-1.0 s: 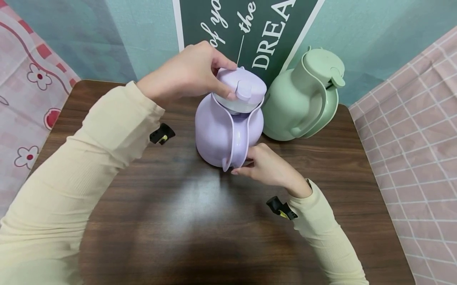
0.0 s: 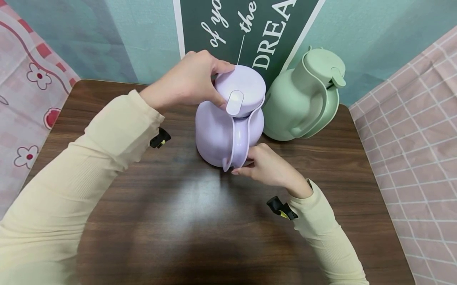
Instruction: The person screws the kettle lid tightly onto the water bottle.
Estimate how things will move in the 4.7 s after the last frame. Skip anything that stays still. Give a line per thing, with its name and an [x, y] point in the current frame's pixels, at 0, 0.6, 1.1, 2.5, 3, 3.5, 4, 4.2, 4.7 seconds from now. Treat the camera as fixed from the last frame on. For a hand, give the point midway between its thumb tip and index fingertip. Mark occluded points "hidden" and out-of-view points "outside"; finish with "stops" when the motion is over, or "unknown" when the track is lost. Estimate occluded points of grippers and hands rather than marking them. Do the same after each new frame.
left hand: [236, 87] [236, 85] [226, 94] [224, 85] [224, 98] [217, 80] [211, 75] [212, 83] [225, 93]

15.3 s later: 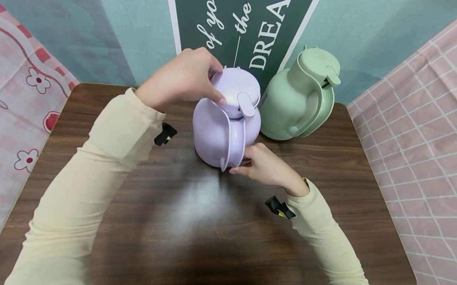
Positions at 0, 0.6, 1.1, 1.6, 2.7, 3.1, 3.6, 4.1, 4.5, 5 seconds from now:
left hand: [224, 95] [229, 94] [225, 92] [228, 105] [208, 82] [228, 96] [222, 94] [222, 93] [229, 100] [231, 92]

